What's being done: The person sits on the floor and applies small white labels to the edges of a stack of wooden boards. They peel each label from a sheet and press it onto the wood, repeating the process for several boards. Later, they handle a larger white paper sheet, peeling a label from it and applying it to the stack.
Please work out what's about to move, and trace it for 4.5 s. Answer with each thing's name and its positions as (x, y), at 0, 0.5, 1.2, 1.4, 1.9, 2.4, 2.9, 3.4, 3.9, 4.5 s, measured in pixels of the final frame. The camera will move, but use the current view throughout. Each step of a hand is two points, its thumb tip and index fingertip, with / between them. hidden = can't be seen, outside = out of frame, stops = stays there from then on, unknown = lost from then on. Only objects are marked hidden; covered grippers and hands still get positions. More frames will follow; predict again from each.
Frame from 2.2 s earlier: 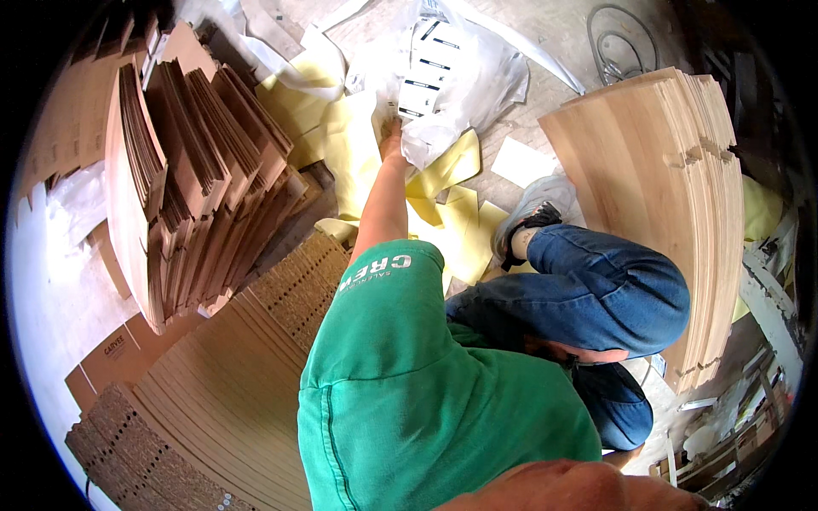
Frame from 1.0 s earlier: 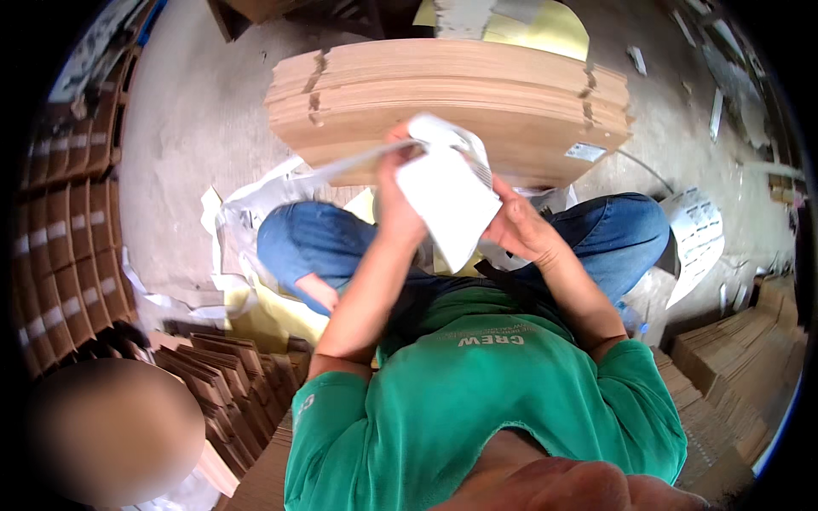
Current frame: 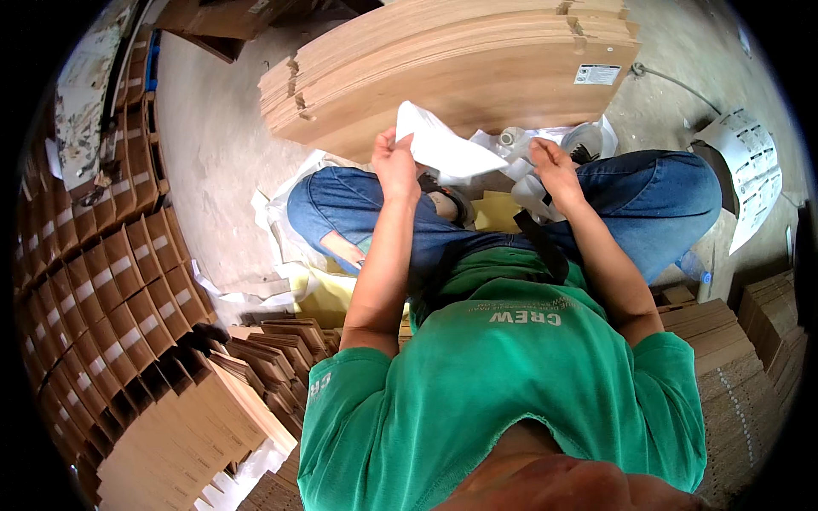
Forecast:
white label strip: (441, 147) (439, 138) (348, 150) (295, 163) (272, 159) (356, 100) (373, 80) (533, 113) (525, 144) (528, 164)
left hand: (414, 137)/(404, 127) (401, 120)/(394, 102) (253, 137)/(254, 131) (225, 155)/(239, 143) (245, 110)/(258, 121) (284, 54)/(326, 24) (400, 83)/(402, 63) (533, 170)/(527, 123) (522, 144)/(526, 111) (518, 126)/(522, 125)
right hand: (531, 145)/(531, 141) (487, 185)/(480, 161) (523, 198)/(516, 185) (535, 175)/(525, 163) (457, 179)/(435, 133) (473, 171)/(458, 155) (515, 173)/(504, 147) (557, 81)/(547, 78) (554, 122)/(551, 107) (545, 150)/(545, 141)

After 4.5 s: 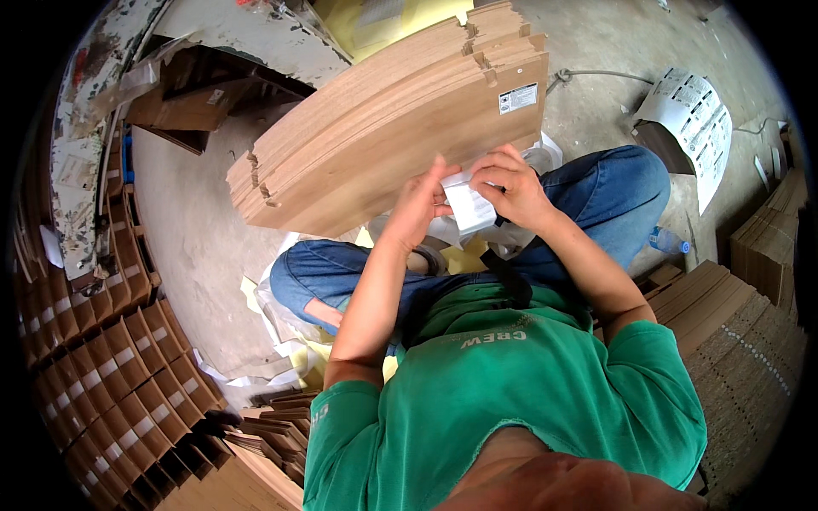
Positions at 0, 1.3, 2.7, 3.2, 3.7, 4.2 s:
white label strip: (468, 204) (463, 170) (371, 137) (419, 156) (439, 173) (460, 175)
wooden board: (403, 156) (403, 156) (406, 191) (437, 215) stops
small white label: (458, 180) (516, 78) hidden hidden hidden hidden
left hand: (451, 173)/(457, 169) (493, 125)/(503, 86) (357, 120)/(345, 80) (399, 118)/(393, 79) (435, 145)/(438, 119) (434, 126)/(444, 133)
right hand: (479, 187)/(476, 180) (541, 72)/(555, 71) (555, 114)/(554, 113) (480, 138)/(468, 123) (452, 136)/(449, 123) (472, 135)/(473, 131)

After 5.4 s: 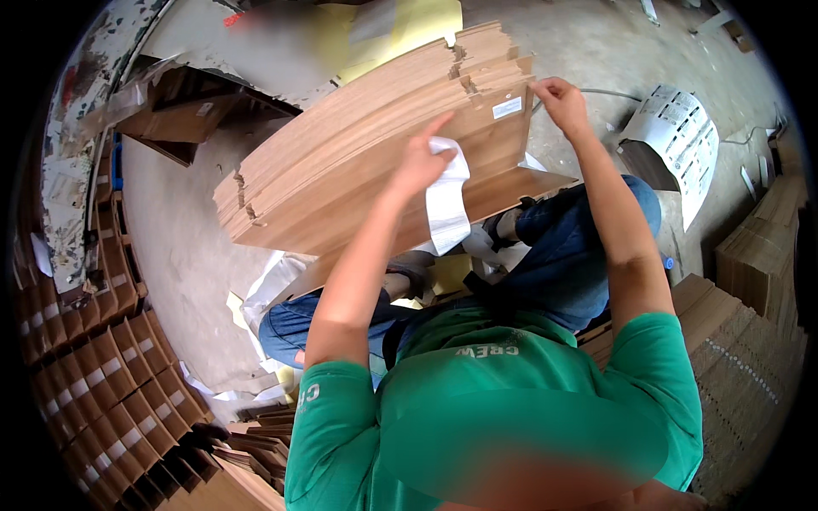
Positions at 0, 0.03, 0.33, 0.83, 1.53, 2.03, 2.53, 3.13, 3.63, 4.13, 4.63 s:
white label strip: (446, 198) (444, 196) (385, 181) (423, 165) (451, 191) (456, 196) (457, 194) (387, 182) (410, 167) (413, 172) (339, 215)
wooden board: (390, 185) (391, 185) (400, 186) (417, 229) stops
wooden board: hidden hidden hidden (382, 194) (382, 194) (382, 194) (382, 194) (438, 176) (392, 237) (392, 237) (412, 217)
small white label: hidden hidden hidden hidden (417, 163) (502, 111) (504, 127) (504, 127) hidden hidden hidden
left hand: (449, 150)/(451, 112) (445, 148)/(443, 111) (363, 127)/(354, 94) (408, 118)/(401, 78) (433, 142)/(441, 134) (471, 154)/(489, 122) (465, 147)/(477, 109) (353, 107)/(350, 85) (393, 138)/(370, 98) (411, 166)/(407, 127) (319, 260)/(334, 233)
right hand: (534, 87)/(544, 92) (530, 86)/(539, 91) (526, 85)/(529, 91) (502, 129)/(499, 127) (460, 150)/(461, 142) (517, 104)/(521, 104) (534, 89)/(544, 89) (535, 110)/(542, 116) (426, 166)/(422, 170) (434, 151)/(431, 138) (494, 205)/(491, 191)

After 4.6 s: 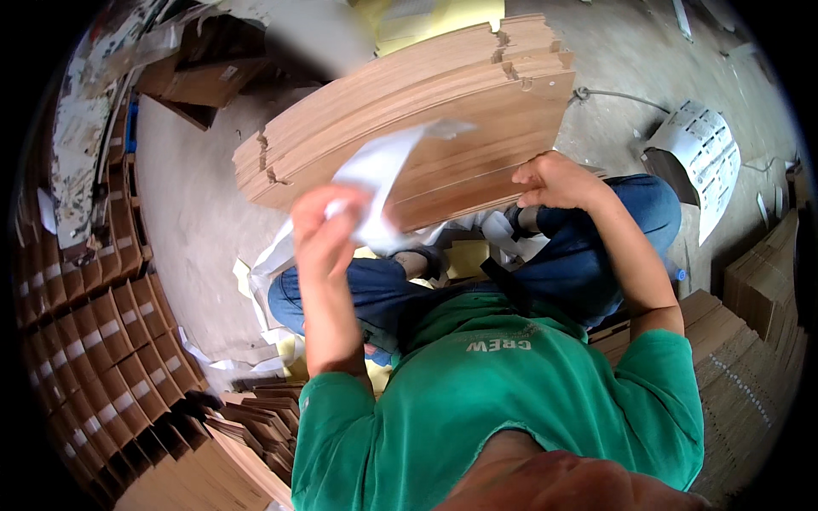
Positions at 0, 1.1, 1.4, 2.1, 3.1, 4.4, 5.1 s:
white label strip: (377, 179) (438, 222) (451, 180) hidden hidden hidden hidden
wooden board: (441, 217) (441, 145) (441, 145) (441, 145) (441, 145) (447, 155) (416, 207)
wooden board: (441, 208) hidden hidden hidden hidden hidden (483, 142)
large white label sheet: (702, 153) (714, 162) (705, 161) (739, 140) (495, 112) (301, 146) (296, 116)
left hand: (352, 224)/(368, 198) (450, 197)/(448, 198) (446, 196)/(463, 165) (535, 166)/(531, 150) (353, 164)/(360, 167) (213, 241)/(211, 223) (177, 175)/(181, 156)
right hand: (523, 192)/(520, 178) (702, 193)/(691, 190) (699, 216)/(687, 213) (761, 175)/(757, 167) (641, 77)/(631, 63) (560, 81)/(559, 84) (582, 126)/(583, 129)

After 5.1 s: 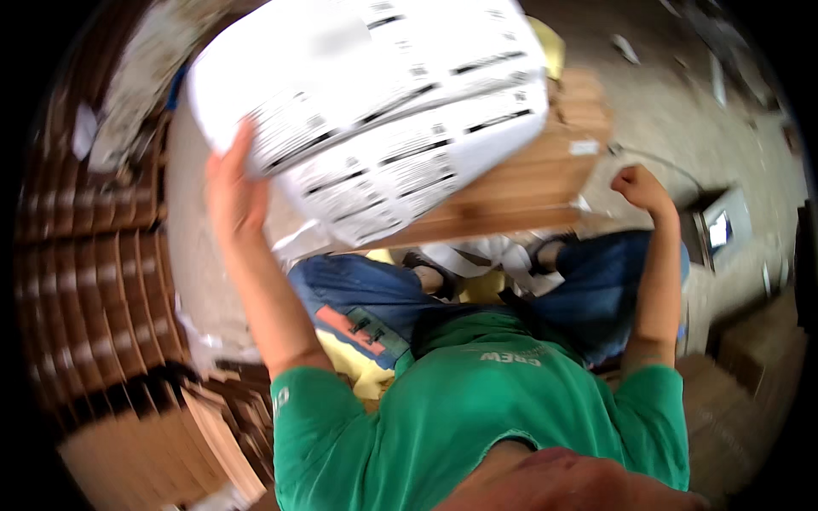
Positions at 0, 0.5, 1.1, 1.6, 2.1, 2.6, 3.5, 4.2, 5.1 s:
large white label sheet: (371, 109) (420, 93) (452, 126) (450, 141) (435, 158) (392, 147) (402, 127) (433, 124) (367, 127)
black and white warning label: hidden (377, 114) (377, 114) (426, 139) (448, 142) (578, 153) (575, 183) (567, 171) (572, 165)
left hand: (245, 126)/(251, 112) (345, 88)/(358, 90) (406, 135)/(403, 93) (398, 105)/(421, 106) (366, 115)/(373, 106) (319, 114)/(321, 103) (517, 185)/(517, 180) (535, 187)/(555, 177) (474, 151)/(500, 127)
right hand: (613, 179)/(614, 182) (491, 93)/(488, 71) (428, 123)/(420, 104) (433, 125)/(428, 116) (475, 124)/(474, 111) (591, 158)/(600, 152) (590, 189)/(594, 183) (578, 177)/(579, 173) (593, 153)/(595, 156)

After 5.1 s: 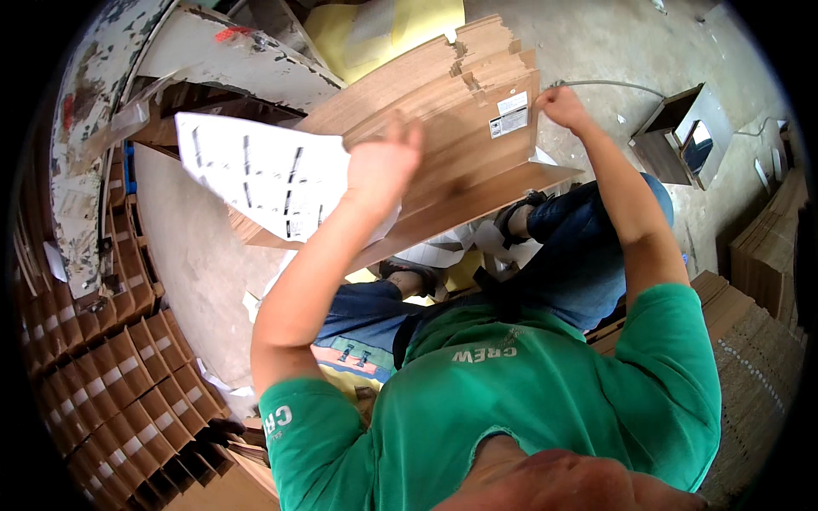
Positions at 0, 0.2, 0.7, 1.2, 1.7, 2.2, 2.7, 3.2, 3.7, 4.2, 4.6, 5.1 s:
wooden board: (428, 160) (409, 173) (389, 196) (310, 300) stops
large white label sheet: (275, 179) (279, 192) (213, 163) (238, 161) (251, 177) (274, 196) (322, 197) (326, 192) (318, 201) (448, 181) stops
black and white warning label: hidden (270, 198) (270, 198) (270, 198) (270, 198) (270, 198) (270, 198) (310, 189) (456, 84) (493, 135) (516, 124) (510, 127)
left hand: (388, 156)/(407, 120) (233, 134)/(246, 89) (103, 172)/(85, 162) (134, 151)/(116, 131) (155, 164)/(139, 147) (175, 160)/(167, 143) (308, 162)/(305, 138) (302, 125)/(306, 124) (449, 141)/(432, 139) (480, 144)/(469, 152) (497, 145)/(494, 151) (498, 140)/(491, 147)
right hand: (532, 102)/(536, 103) (536, 78)/(542, 82) (533, 81)/(538, 83) (486, 104)/(482, 98) (314, 143)/(294, 72) (332, 164)/(323, 148) (328, 133)/(308, 112) (366, 159)/(346, 155) (494, 87)/(501, 80) (531, 136)/(539, 127) (523, 121)/(526, 121) (522, 122)/(523, 118)

